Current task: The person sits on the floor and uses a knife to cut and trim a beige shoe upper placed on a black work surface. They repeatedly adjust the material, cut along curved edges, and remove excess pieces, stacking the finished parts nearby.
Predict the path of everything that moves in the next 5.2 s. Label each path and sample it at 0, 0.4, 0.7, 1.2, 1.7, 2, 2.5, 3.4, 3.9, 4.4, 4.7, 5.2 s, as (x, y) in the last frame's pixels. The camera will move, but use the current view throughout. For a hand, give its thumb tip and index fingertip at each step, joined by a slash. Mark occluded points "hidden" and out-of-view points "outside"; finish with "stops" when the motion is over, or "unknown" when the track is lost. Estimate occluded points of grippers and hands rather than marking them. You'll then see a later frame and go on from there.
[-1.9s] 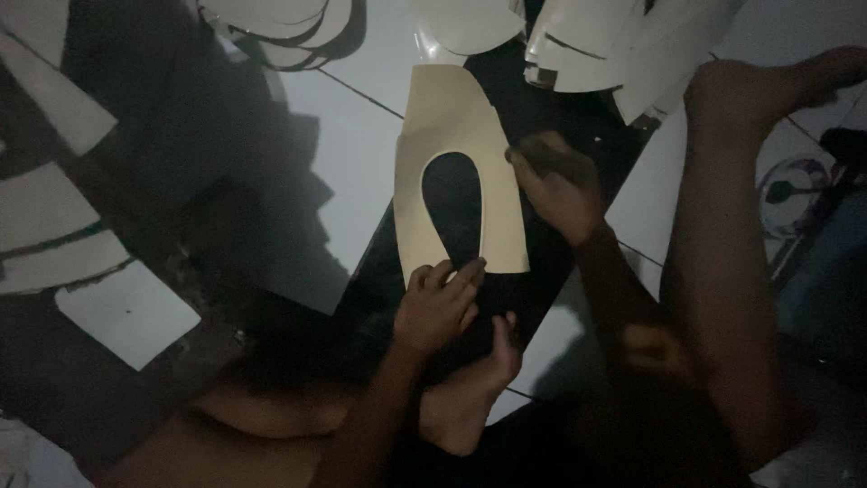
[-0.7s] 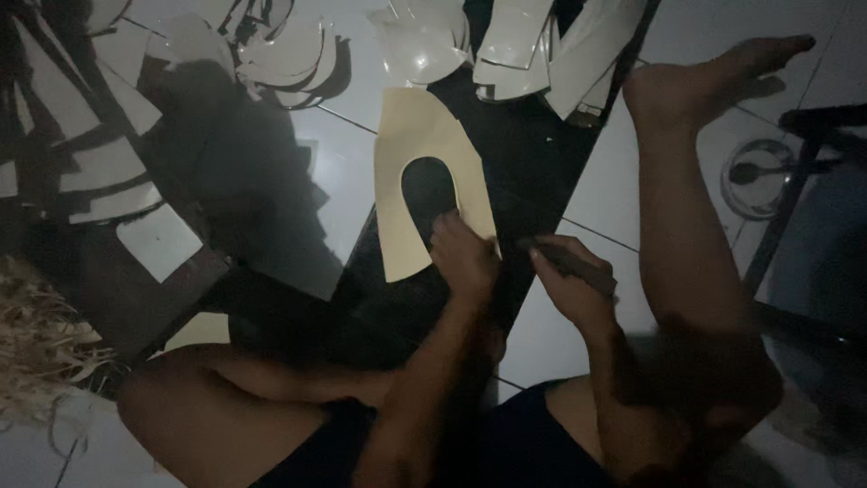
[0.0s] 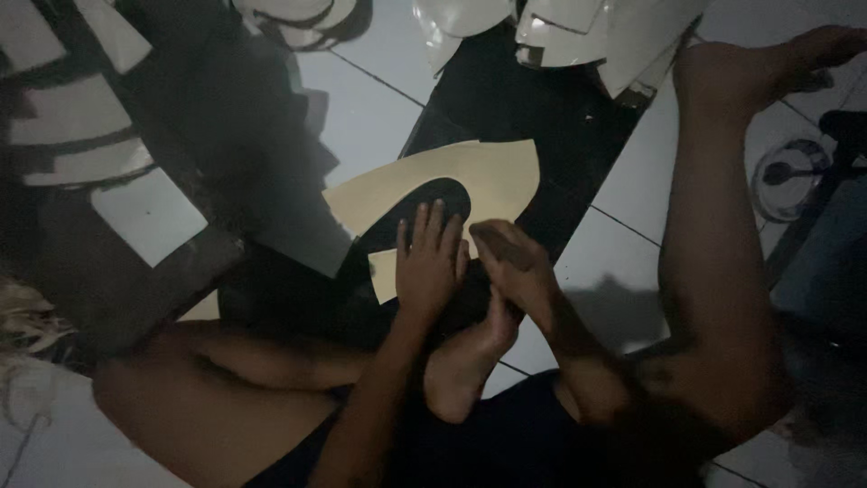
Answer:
beige U-shaped shoe upper: (477, 179) (448, 164) (451, 176) (436, 167) (452, 182) (453, 192) (477, 190) (481, 249) (448, 248) (430, 241) stops
small dark hammer: (505, 245) (469, 178) (469, 213) (455, 192) (469, 237) (428, 268) (537, 254) (589, 255) (507, 192) (456, 103) (470, 74) (473, 77)
left hand: (462, 243)/(454, 215) (467, 251)/(460, 220) (466, 252)/(461, 223) (468, 252)/(463, 219) (462, 250)/(453, 229) (413, 286)/(409, 262) (484, 261)/(480, 226) (462, 236)/(457, 224) (481, 245)/(482, 208) (491, 249)/(488, 200) (486, 246)/(487, 196) (490, 232)/(488, 190)
right hand: (481, 243)/(478, 226) (467, 187)/(463, 174) (472, 218)/(468, 204) (463, 193)/(460, 184) (474, 231)/(472, 220) (436, 257)/(433, 242) (520, 240)/(513, 224) (538, 237)/(532, 224) (487, 195)/(486, 182) (458, 126)/(461, 113) (466, 97)/(473, 93) (472, 101)/(479, 99)

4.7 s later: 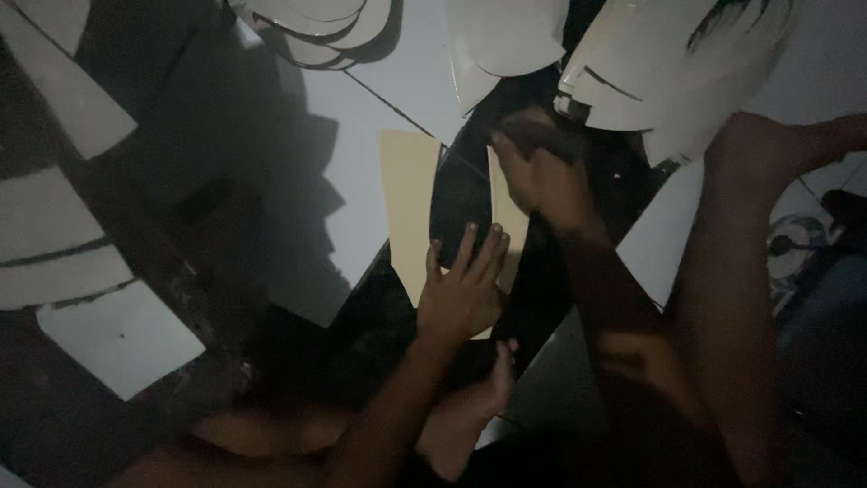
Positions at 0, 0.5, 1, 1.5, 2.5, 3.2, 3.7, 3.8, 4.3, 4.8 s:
beige U-shaped shoe upper: (461, 298) (463, 296) (464, 298) (470, 301) (553, 384) (553, 384) (542, 289) (628, 366) (709, 487) (625, 359)
small dark hammer: (545, 136) (544, 136) (566, 141) (573, 166) (596, 331) (615, 300) stops
left hand: (495, 285)/(503, 234) (502, 271)/(506, 229) (502, 277)/(509, 234) (504, 267)/(508, 226) (499, 419)/(507, 383) outside unknown
right hand: (501, 135)/(507, 128) (507, 139)/(512, 136) (528, 137)/(534, 136) (527, 160)/(533, 157) (555, 344)/(551, 292) (510, 304)/(501, 244) (576, 290)/(566, 274) (662, 332)/(657, 308) outside/(777, 328) (703, 459)/(746, 373)

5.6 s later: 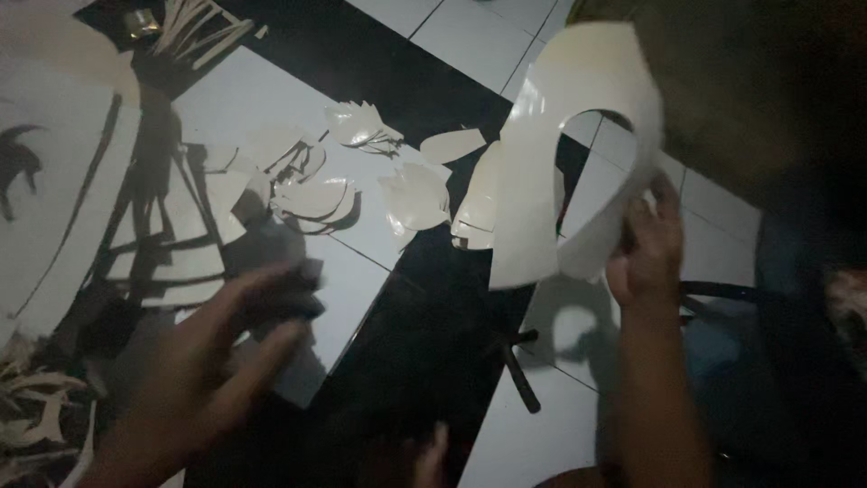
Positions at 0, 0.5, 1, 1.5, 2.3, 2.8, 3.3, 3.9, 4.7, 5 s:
beige U-shaped shoe upper: (591, 98) (531, 150) (529, 146) (527, 173) (508, 169) (508, 169) (508, 169) (508, 169) hidden hidden
beige U-shaped shoe upper: (34, 115) (34, 115) (34, 115) (34, 115) (93, 95) (196, 96) (383, 97) (470, 274) (365, 311) (368, 311)
left hand: (299, 326)/(306, 257) (223, 341)/(203, 304) (227, 284)/(207, 261) (109, 225)/(71, 191) (64, 141)/outside unknown
right hand: (633, 205)/(645, 172) (530, 187)/(591, 183) (526, 182)/(576, 151) (533, 233)/(558, 213) (522, 327)/(532, 304) (507, 321)/(515, 297) (463, 350)/(466, 322) (509, 271)/(513, 268) (465, 335)/(459, 328) (463, 332)/(462, 327)

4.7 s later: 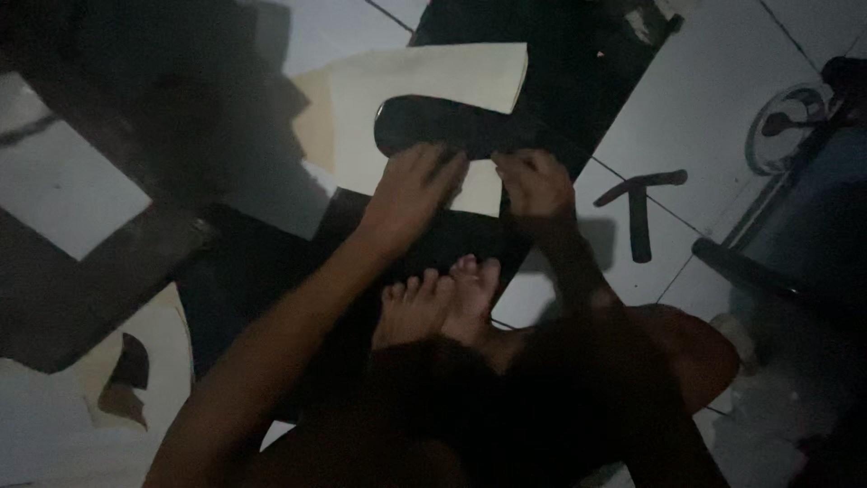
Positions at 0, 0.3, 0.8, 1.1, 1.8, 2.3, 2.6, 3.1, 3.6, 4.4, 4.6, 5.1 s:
small dark hammer: (638, 213) (638, 213) (638, 213) (638, 213) (629, 202) (569, 181) (561, 182) (558, 179) (547, 175) (531, 178) (542, 170) (513, 174)
beige U-shaped shoe upper: (358, 125) (365, 124) (360, 124) (365, 125) (385, 131) (385, 134) (393, 133) (390, 135) (394, 130) (396, 134) (400, 134) (395, 127)
left hand: (453, 190)/(461, 157) (461, 190)/(477, 155) (463, 192)/(482, 171) (467, 193)/(485, 173) (500, 168)/(509, 155) (501, 173)/(511, 159) (495, 172)/(505, 161) (494, 174)/(504, 162) (485, 175)/(492, 165) (484, 178)/(485, 168) (479, 176)/(480, 169) (472, 178)/(472, 169)
right hand: (508, 176)/(502, 162) (508, 173)/(508, 165) (508, 180)/(503, 172) (510, 185)/(495, 170) (548, 215)/(546, 210) (551, 190)/(548, 184) (542, 193)/(542, 195) (537, 192)/(538, 178) (527, 188)/(529, 168) (518, 198)/(521, 183) (523, 186)/(516, 150) (508, 197)/(500, 172)

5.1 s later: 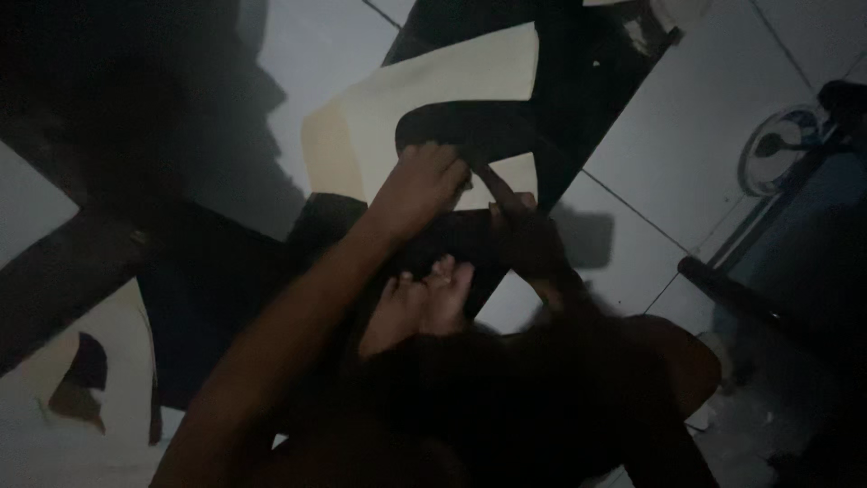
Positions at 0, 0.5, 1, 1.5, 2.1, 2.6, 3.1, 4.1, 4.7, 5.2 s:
small dark hammer: (499, 190) (503, 195) (489, 197) (487, 188) (524, 175) (528, 182) (518, 194) (505, 190) (499, 188) (486, 199)
beige U-shaped shoe upper: (379, 140) (386, 139) (385, 133) (382, 131) (388, 147) (409, 137) (411, 141) (407, 145) (406, 144) (404, 151)
left hand: (458, 191)/(458, 182) (447, 194)/(453, 187) (449, 194)/(447, 178) (440, 197)/(444, 185) (469, 182)/(461, 173) (463, 191)/(471, 179) (469, 194)/(473, 187) (456, 197)/(460, 189) (450, 193)/(455, 186) (447, 188)/(445, 180)
right hand: (494, 210)/(487, 184) (496, 206)/(484, 170) (485, 215)/(481, 197) (486, 210)/(479, 176) (514, 195)/(518, 184) (516, 193)/(508, 164) (506, 204)/(501, 184) (494, 208)/(485, 174) (492, 209)/(489, 178) (485, 215)/(476, 181)

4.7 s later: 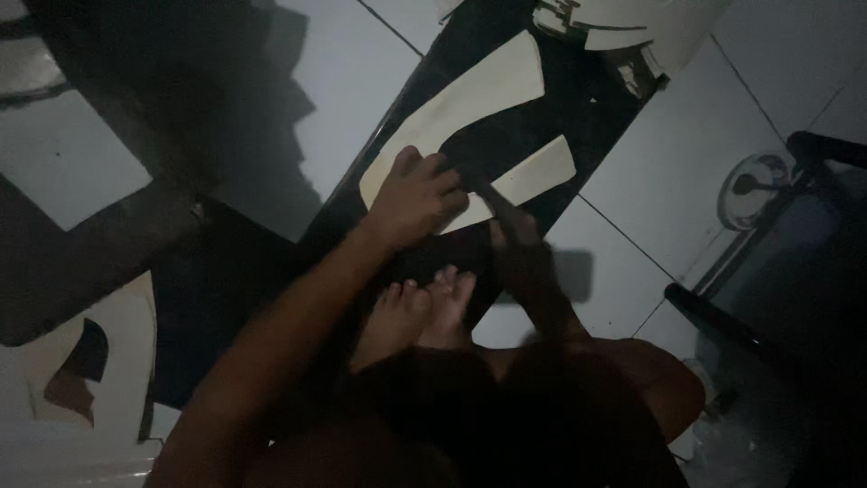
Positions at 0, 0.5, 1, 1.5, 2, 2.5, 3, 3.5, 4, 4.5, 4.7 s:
small dark hammer: (500, 207) (488, 217) (491, 213) (519, 218) (528, 212) (514, 224) (519, 218) (521, 216) (493, 230) (549, 202) (539, 190)
beige U-shaped shoe upper: (413, 163) (411, 169) (414, 176) (448, 221) (454, 218) (456, 221) (459, 219) (461, 220) (455, 221) (460, 220) (474, 221)
left hand: (452, 210)/(458, 204) (449, 206)/(448, 198) (453, 209)/(454, 201) (487, 215)/(486, 201) (478, 213)/(481, 209) (474, 212)/(475, 198) (477, 213)/(480, 206) (467, 207)/(469, 203) (465, 212)/(462, 200) (444, 215)/(437, 200) (457, 228)/(449, 208)
right hand: (491, 227)/(489, 198) (485, 232)/(478, 200) (483, 231)/(482, 204) (510, 226)/(508, 196) (514, 219)/(515, 196) (506, 237)/(501, 204) (505, 234)/(506, 213) (501, 220)/(497, 191) (485, 242)/(486, 212) (515, 204)/(532, 190) (517, 172)/(536, 152)

